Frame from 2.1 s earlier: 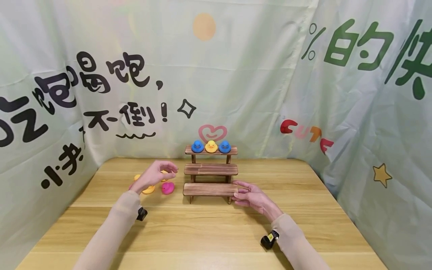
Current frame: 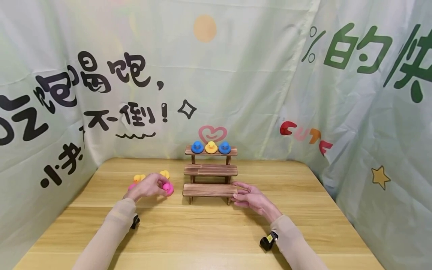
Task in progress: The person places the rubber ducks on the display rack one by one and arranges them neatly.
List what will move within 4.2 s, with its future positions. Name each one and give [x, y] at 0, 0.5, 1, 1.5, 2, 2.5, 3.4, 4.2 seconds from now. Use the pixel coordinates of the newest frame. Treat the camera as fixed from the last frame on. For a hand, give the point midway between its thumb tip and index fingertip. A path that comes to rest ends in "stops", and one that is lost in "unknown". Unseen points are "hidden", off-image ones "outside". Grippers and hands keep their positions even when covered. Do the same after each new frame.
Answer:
pink rubber duck: [168, 188] [170, 183] [172, 181] [173, 175] [180, 171] [187, 169] [202, 169] [212, 167]
left hand: [172, 192] [173, 187] [175, 184] [178, 178] [186, 172] [192, 171] [207, 169] [218, 168]

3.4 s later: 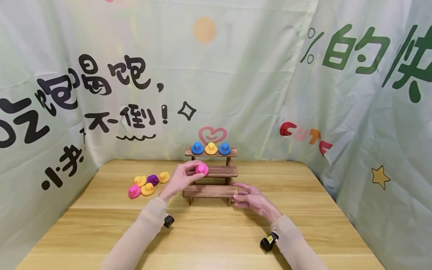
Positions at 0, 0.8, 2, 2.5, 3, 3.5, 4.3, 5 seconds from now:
pink rubber duck: [202, 170] [212, 168] [223, 168] stops
left hand: [207, 170] [218, 169] [229, 167] [230, 168] [230, 168] [231, 169] [217, 167] [205, 170]

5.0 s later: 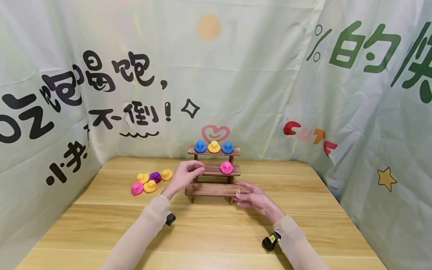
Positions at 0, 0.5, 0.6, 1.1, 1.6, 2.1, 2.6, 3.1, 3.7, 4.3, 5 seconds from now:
yellow rubber duck: [150, 187] [150, 187] [150, 187] [150, 187] [150, 187] [150, 187] [151, 186] [154, 188] [156, 190] [157, 191] [162, 185]
left hand: [208, 168] [197, 168] [194, 168] [183, 172] [174, 177] [165, 179] [157, 181] [158, 188] [162, 192] [161, 193] [167, 188]

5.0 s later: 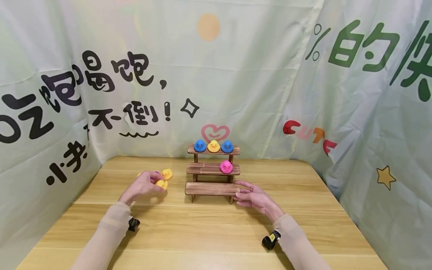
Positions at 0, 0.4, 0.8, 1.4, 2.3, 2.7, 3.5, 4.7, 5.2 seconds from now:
yellow rubber duck: [161, 184] [167, 179] [171, 173] [179, 168] [194, 167] [201, 168] [206, 167] [212, 166] [212, 166]
left hand: [167, 187] [173, 181] [175, 173] [182, 167] [197, 167] [205, 168] [212, 167] [217, 165] [218, 165]

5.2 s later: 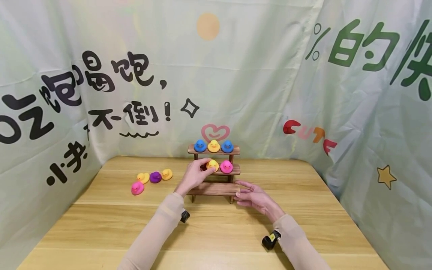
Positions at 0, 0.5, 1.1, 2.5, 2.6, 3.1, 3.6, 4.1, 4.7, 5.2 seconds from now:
left hand: [218, 165] [217, 165] [210, 163] [184, 176] [182, 177] [169, 180] [158, 182] [149, 182] [141, 188] [140, 192]

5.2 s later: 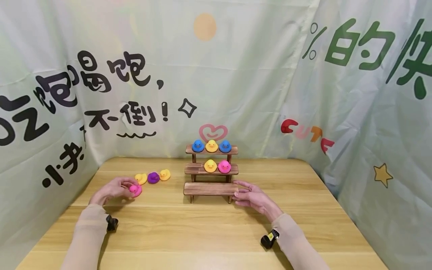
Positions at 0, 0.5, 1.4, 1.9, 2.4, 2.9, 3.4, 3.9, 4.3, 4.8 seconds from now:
pink rubber duck: [136, 191] [136, 191] [140, 191] [145, 184] [152, 178] [159, 174] [166, 172] [174, 170] [179, 170] [186, 168]
left hand: [138, 193] [139, 195] [142, 193] [147, 187] [154, 179] [163, 176] [171, 171] [179, 170] [184, 169] [190, 168]

